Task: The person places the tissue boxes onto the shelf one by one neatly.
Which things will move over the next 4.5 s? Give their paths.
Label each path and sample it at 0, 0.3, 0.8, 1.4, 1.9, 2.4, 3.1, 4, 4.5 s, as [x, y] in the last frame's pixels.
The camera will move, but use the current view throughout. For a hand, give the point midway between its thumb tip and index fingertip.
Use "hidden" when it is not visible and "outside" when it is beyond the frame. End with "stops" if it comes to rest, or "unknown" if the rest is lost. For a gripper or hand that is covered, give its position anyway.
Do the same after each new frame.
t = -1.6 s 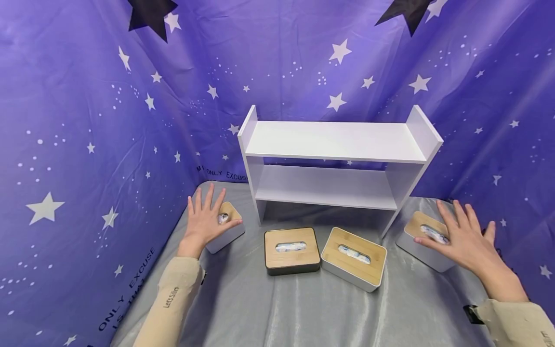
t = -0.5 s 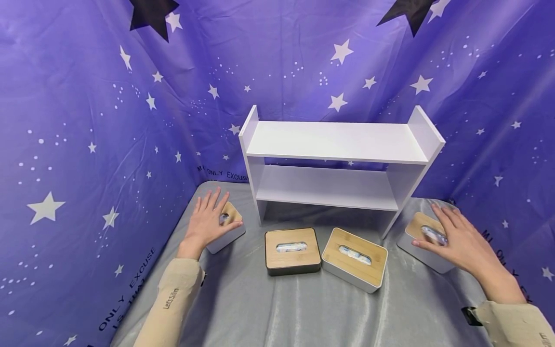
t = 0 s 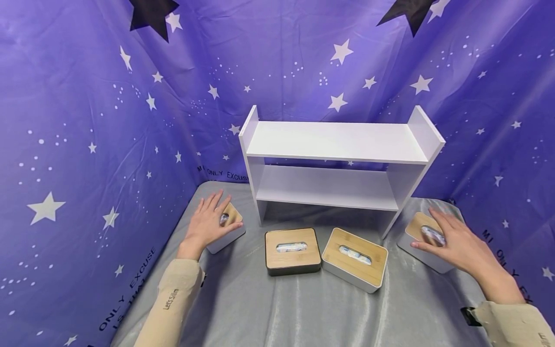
left hand: [239, 211] [239, 213] [239, 215] [241, 221] [243, 227] [247, 230] [254, 235] [262, 238] [266, 239]
right hand: [428, 225] [427, 226] [424, 230] [423, 238] [416, 245] [412, 246] [402, 246] [390, 247] [382, 248]

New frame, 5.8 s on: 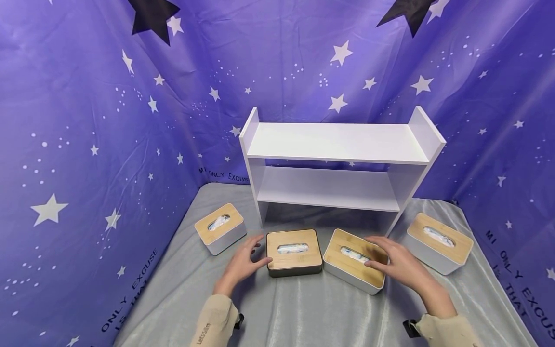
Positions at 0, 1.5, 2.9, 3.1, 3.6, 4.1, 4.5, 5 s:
right hand: [370, 252] [347, 253] [319, 260] [317, 260] [317, 260] [316, 263] stops

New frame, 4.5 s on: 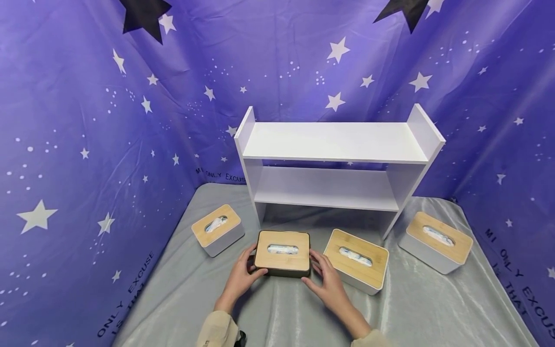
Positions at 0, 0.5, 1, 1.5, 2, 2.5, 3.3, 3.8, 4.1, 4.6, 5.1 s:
black tissue box with bamboo lid: [283, 253] [283, 253] [283, 253] [283, 253] [283, 252] [283, 251] [284, 248] [286, 246] [287, 245] [289, 243] [291, 242]
left hand: [265, 257] [266, 258] [266, 257] [266, 257] [266, 257] [265, 255] [266, 251] [267, 249] [268, 249] [270, 247] [272, 245]
right hand: [310, 266] [311, 266] [310, 267] [310, 267] [310, 266] [311, 264] [313, 262] [315, 260] [318, 258] [321, 257] [323, 255]

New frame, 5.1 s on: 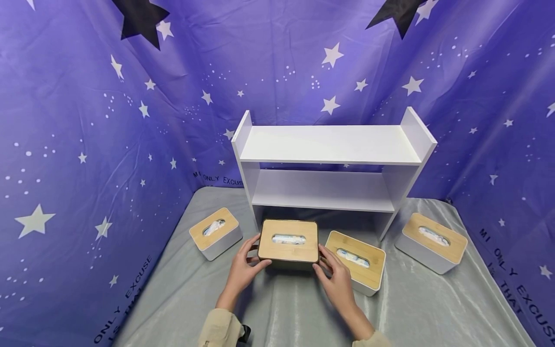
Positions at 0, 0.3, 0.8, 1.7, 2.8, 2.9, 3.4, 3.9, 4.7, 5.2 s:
black tissue box with bamboo lid: [289, 244] [290, 242] [291, 240] [291, 237] [292, 232] [292, 232] [292, 230] [292, 228] [292, 221] [292, 216]
left hand: [270, 247] [270, 246] [271, 244] [271, 241] [271, 238] [271, 238] [271, 236] [271, 234] [271, 228] [271, 223]
right hand: [321, 256] [321, 255] [322, 253] [325, 250] [327, 248] [326, 247] [326, 245] [327, 243] [327, 237] [327, 231]

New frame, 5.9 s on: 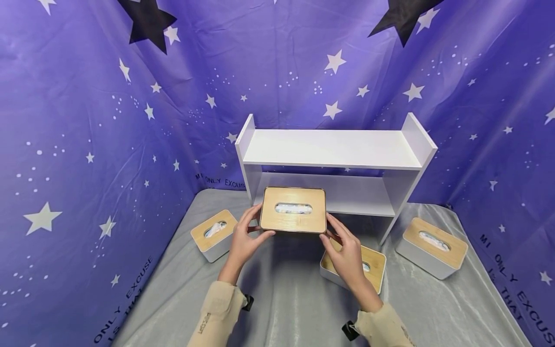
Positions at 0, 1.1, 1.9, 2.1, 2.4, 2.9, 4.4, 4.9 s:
black tissue box with bamboo lid: [293, 211] [293, 204] [291, 202] [290, 202] [290, 201] [291, 200] [289, 193] [288, 190]
left hand: [271, 218] [271, 209] [271, 206] stops
right hand: [328, 225] [327, 215] [323, 212] [323, 211] [323, 210] [324, 209] [319, 211] [317, 211]

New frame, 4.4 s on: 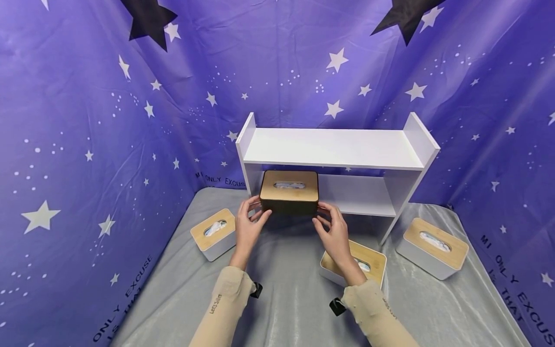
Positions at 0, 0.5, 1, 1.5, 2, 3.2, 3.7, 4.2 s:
left hand: [268, 204] [268, 204] [269, 204] [270, 206] [274, 212] [287, 225] [294, 226] [300, 227]
right hand: [320, 211] [317, 211] [316, 212] [315, 214] [316, 216] [324, 222] [330, 223] [338, 226]

